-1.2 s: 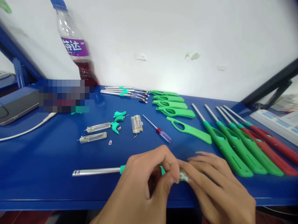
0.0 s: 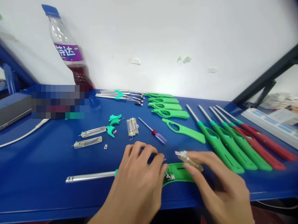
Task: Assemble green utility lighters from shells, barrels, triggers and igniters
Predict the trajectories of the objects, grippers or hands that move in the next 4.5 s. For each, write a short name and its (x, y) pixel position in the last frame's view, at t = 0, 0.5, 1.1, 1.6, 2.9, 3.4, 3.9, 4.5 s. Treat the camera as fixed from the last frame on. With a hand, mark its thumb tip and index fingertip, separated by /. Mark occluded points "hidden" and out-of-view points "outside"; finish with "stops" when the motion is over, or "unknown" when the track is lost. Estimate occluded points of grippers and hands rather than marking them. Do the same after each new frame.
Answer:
clear fuel tank: (190, 161) (184, 165) stops
left hand: (161, 160)/(163, 165) (155, 161)/(166, 164) (152, 165)/(166, 166) (154, 164)/(167, 167) (155, 163)/(168, 163) (162, 161)/(168, 166) (162, 168)/(169, 170) (162, 167)/(166, 157)
right hand: (188, 164)/(184, 158) (189, 166)/(179, 162) (187, 165)/(176, 159) stops

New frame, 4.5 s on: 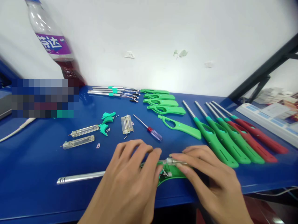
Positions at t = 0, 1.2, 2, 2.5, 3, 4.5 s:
green utility lighter body with metal barrel: (133, 172) (138, 166) (137, 166) (137, 166) (137, 166) (126, 171)
green lighter shell half: (181, 127) (181, 127) (181, 127) (181, 127) (181, 127) (182, 152)
left hand: (156, 165)/(161, 155) (146, 177)/(157, 164) (146, 177)/(162, 171) (143, 182)/(165, 170) (141, 189)/(165, 169) (115, 155)/(133, 132)
right hand: (181, 163)/(171, 158) (178, 159)/(170, 156) (177, 159)/(174, 158) (177, 159)/(174, 160) (178, 160)/(172, 163) (212, 164)/(192, 146)

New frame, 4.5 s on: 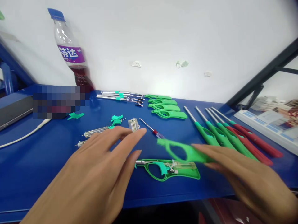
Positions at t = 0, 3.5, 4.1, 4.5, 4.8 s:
green utility lighter body with metal barrel: (142, 165) (157, 180) (127, 174) (123, 172) (125, 169)
green lighter shell half: (187, 152) (188, 187) (164, 174) (164, 170) (160, 168)
left hand: (132, 151)/(146, 132) (150, 184)/(156, 173) (137, 175)/(143, 184) (146, 165)/(145, 181) (146, 164)/(144, 178)

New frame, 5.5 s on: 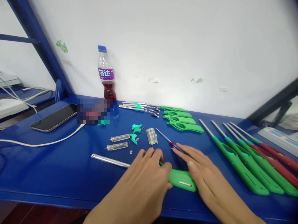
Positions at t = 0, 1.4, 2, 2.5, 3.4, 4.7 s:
screwdriver with red and purple handle: (172, 144) (198, 161) (205, 162) (208, 161) (208, 157) (207, 158)
small metal screw: hidden (161, 144) hidden hidden (165, 147) (167, 152)
left hand: (166, 180)/(168, 173) (152, 143)/(154, 149) (155, 141)/(152, 156) (160, 139)/(150, 159) (164, 145)/(167, 147) (163, 148)/(172, 155)
right hand: (186, 165)/(174, 151) (207, 168)/(208, 162) (214, 168)/(213, 162) (217, 167)/(219, 160) (216, 163)/(218, 156) (214, 163)/(215, 155)

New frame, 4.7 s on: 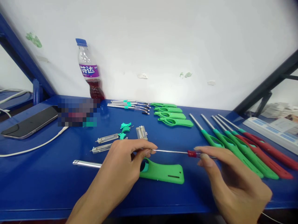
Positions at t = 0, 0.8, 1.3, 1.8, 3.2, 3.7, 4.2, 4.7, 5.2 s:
green utility lighter body with metal barrel: (139, 169) (136, 169) (135, 168) (133, 167) stops
screwdriver with red and purple handle: (191, 154) (215, 159) hidden hidden (206, 170) (208, 170) (206, 170) (209, 171) (206, 168)
small metal screw: (154, 150) (171, 168) hidden hidden hidden hidden hidden hidden hidden
left hand: (150, 146)/(159, 153) (165, 165)/(183, 160) (177, 168)/(194, 157) (176, 173)/(193, 162) (181, 172)/(190, 176) (182, 171)/(191, 174) stops
right hand: (199, 157)/(200, 149) (223, 157)/(241, 142) unknown

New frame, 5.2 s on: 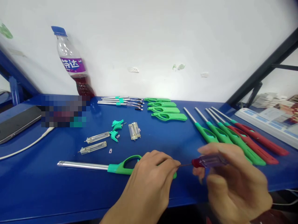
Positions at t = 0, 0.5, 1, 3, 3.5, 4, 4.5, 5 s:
green utility lighter body with metal barrel: (123, 167) (124, 167) (123, 168) (118, 177) stops
screwdriver with red and purple handle: (196, 162) (196, 162) (196, 162) (202, 170) (205, 170) (208, 171) (200, 172) (201, 170)
left hand: (173, 166)/(183, 165) (174, 166)/(184, 165) (173, 166)/(183, 166) (160, 175)/(166, 164) (160, 174)/(168, 162) stops
right hand: (201, 165)/(229, 154) (204, 164)/(221, 150) (205, 164)/(222, 146) (197, 170)/(236, 167) unknown

